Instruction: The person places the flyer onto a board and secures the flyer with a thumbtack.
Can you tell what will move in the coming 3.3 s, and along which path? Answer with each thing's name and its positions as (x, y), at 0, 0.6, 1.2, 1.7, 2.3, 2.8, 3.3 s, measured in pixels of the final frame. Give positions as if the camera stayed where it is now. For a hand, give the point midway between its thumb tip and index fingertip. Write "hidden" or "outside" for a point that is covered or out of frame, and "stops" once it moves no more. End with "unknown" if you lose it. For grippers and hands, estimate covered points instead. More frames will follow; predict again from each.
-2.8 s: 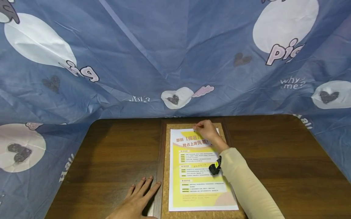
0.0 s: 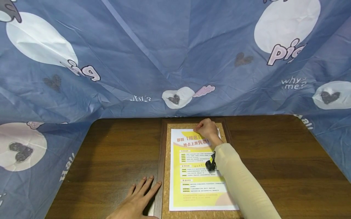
right hand: (193, 129) (193, 129) (193, 128) (194, 125) (201, 123) (206, 125) (212, 130)

